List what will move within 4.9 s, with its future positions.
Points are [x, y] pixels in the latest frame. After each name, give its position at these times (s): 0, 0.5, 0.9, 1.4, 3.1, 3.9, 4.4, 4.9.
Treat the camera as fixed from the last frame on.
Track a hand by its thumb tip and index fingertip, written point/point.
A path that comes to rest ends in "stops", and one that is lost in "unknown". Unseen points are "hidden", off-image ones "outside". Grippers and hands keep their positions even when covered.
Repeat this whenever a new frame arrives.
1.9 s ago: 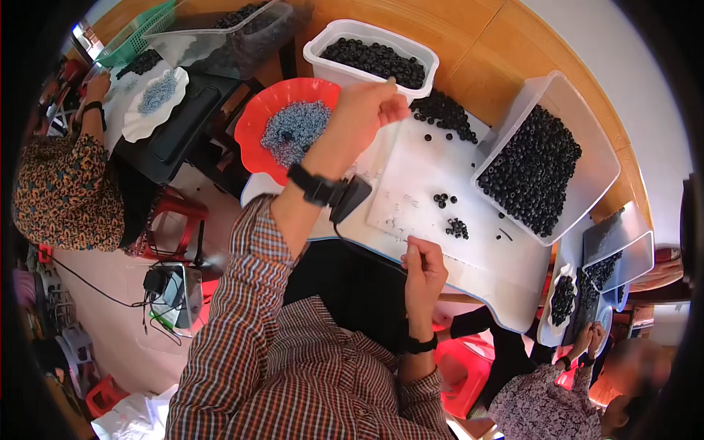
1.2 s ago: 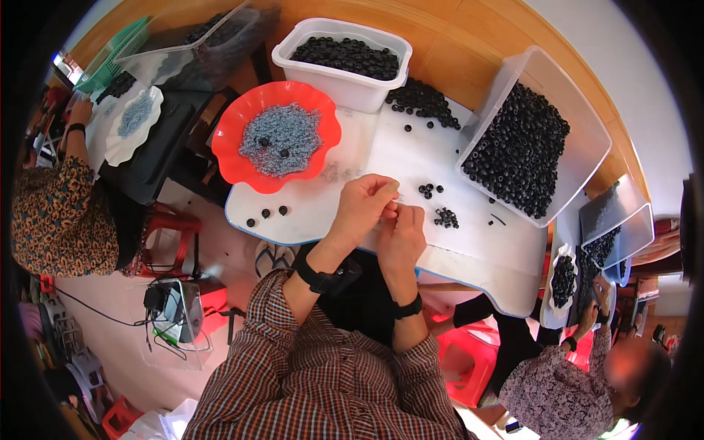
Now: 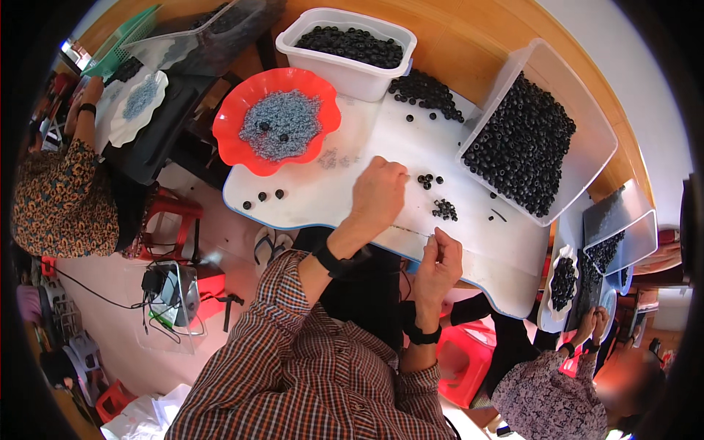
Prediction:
round black plastic shell: [421, 178] [422, 178] [422, 190] [421, 209] [382, 221] [344, 207] stops
left hand: [404, 177]/[404, 173] [418, 177]/[418, 176] [421, 182]/[420, 179] [418, 199]/[424, 201] [379, 213]/[390, 216] [340, 199]/[352, 202] stops
right hand: [435, 241]/[436, 231] [425, 236]/[427, 231] [429, 237]/[432, 233] [429, 232]/[433, 225] [389, 225]/[391, 224] [362, 198]/[361, 193] [426, 204]/[426, 200] [440, 204]/[441, 199]

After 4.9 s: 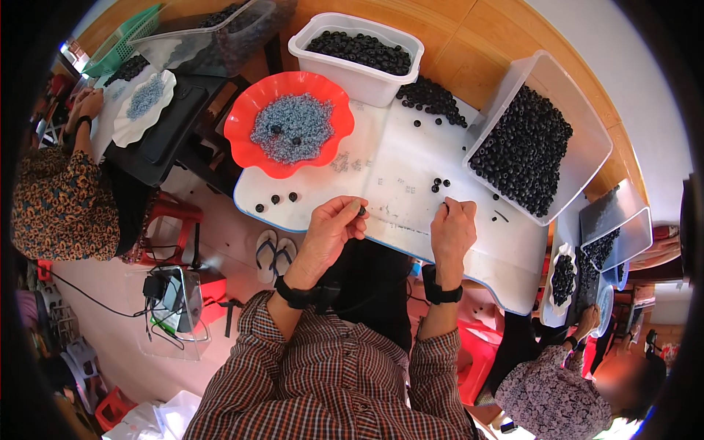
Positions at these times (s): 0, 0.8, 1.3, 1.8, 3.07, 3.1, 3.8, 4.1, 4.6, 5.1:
round black plastic shell: [362, 210] [375, 216] [397, 218] [403, 219] stops
small black plastic cap: hidden [415, 209] [412, 217] [412, 220] [406, 221] stops
left hand: [354, 202]/[365, 204] [367, 206]/[378, 210] [387, 210]/[402, 210] [392, 210]/[405, 210] [391, 214]/[402, 212] stops
right hand: [446, 206]/[446, 201] [416, 213]/[420, 203] [413, 224]/[415, 213] [408, 229]/[416, 218] [402, 229]/[409, 220] stops

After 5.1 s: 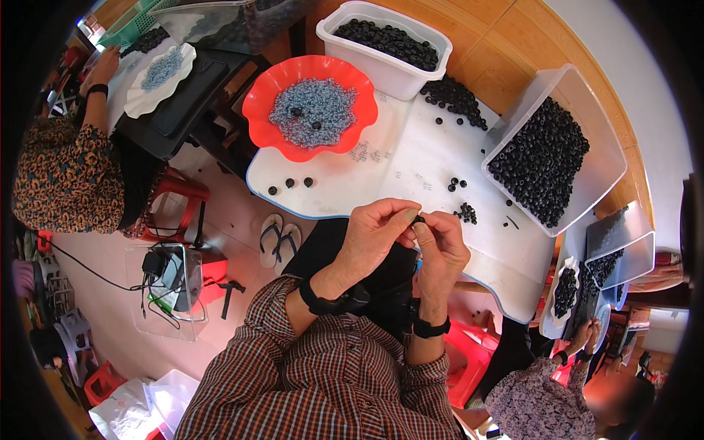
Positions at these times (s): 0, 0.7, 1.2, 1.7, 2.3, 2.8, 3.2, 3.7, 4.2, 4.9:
round black plastic shell: [417, 220] hidden hidden [407, 214] [404, 205] hidden hidden hidden hidden hidden
left hand: [409, 212]/[419, 207] [415, 219]/[419, 209] [408, 213]/[418, 206] [398, 208]/[415, 203] [394, 194]/[413, 194] [403, 71]/[413, 81] [390, 58]/[398, 61] [390, 178]/[388, 180] [395, 175]/[388, 171] [404, 191]/[397, 189]
right hand: [417, 226]/[424, 218] [413, 227]/[420, 221] [415, 228]/[422, 219] [421, 229]/[423, 221] outside/[501, 431] outside outside outside [398, 282]/[403, 267] [414, 230]/[416, 223]

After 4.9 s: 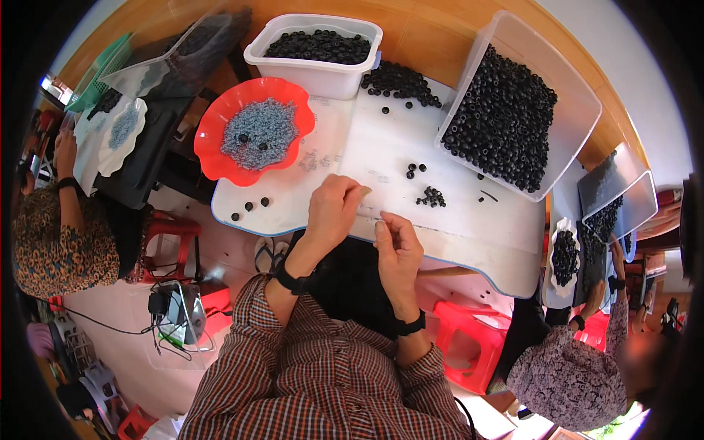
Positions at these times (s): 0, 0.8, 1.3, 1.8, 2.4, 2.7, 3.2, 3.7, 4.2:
round black plastic shell: [410, 175] [410, 175] [408, 188] [406, 203] [401, 217] [400, 220] [394, 226] [389, 220] [388, 218]
left hand: [361, 190]/[354, 190] [409, 178]/[406, 176] [410, 180]/[413, 174] [400, 191]/[409, 196] [398, 201]/[403, 208] [395, 207]/[402, 212] [392, 213]/[399, 220] [383, 208]/[394, 214] [380, 207]/[392, 212]
right hand: [379, 227]/[381, 220] [418, 222]/[420, 219] [418, 225]/[419, 223] [419, 225]/[421, 223] [406, 227]/[408, 223] [404, 228]/[407, 224] [397, 230]/[401, 229] [404, 224]/[405, 223] [425, 204]/[428, 200]

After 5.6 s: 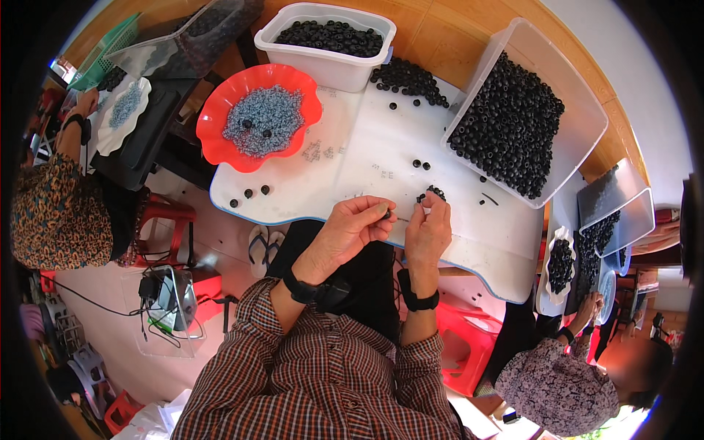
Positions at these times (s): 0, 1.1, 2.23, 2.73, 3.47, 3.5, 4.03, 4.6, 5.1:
right hand: [421, 206]/[428, 196] [408, 215]/[407, 204] [401, 217]/[403, 206] [405, 218]/[407, 206] [399, 220]/[401, 208] stops

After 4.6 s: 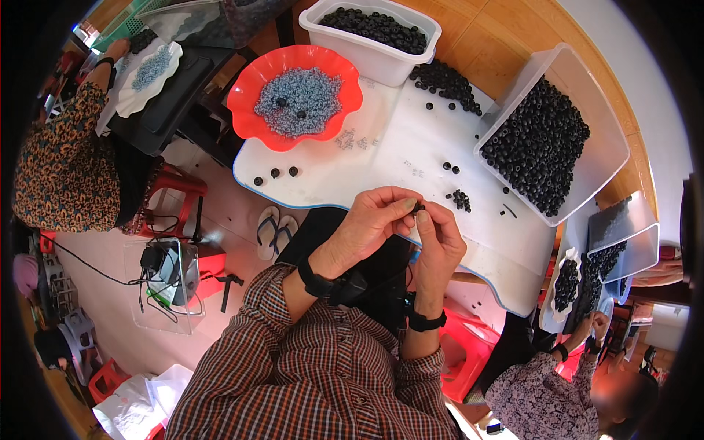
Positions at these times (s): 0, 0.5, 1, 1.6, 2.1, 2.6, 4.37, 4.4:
round black plastic shell: [416, 207] [419, 209] [419, 209] [418, 212] [408, 211] hidden [402, 169] [401, 160]
left hand: [409, 201]/[420, 197] [409, 203]/[422, 200] [409, 202]/[421, 200] [409, 206]/[420, 202] [405, 199]/[414, 195] [410, 208]/[414, 199] [397, 158]/[410, 161] [397, 147]/[408, 153]
right hand: [422, 215]/[424, 205] [427, 214]/[429, 206] [426, 215]/[428, 207] [424, 218]/[428, 212] [419, 216]/[422, 209] [415, 215]/[418, 208] [406, 216]/[399, 209] [405, 217]/[399, 211]

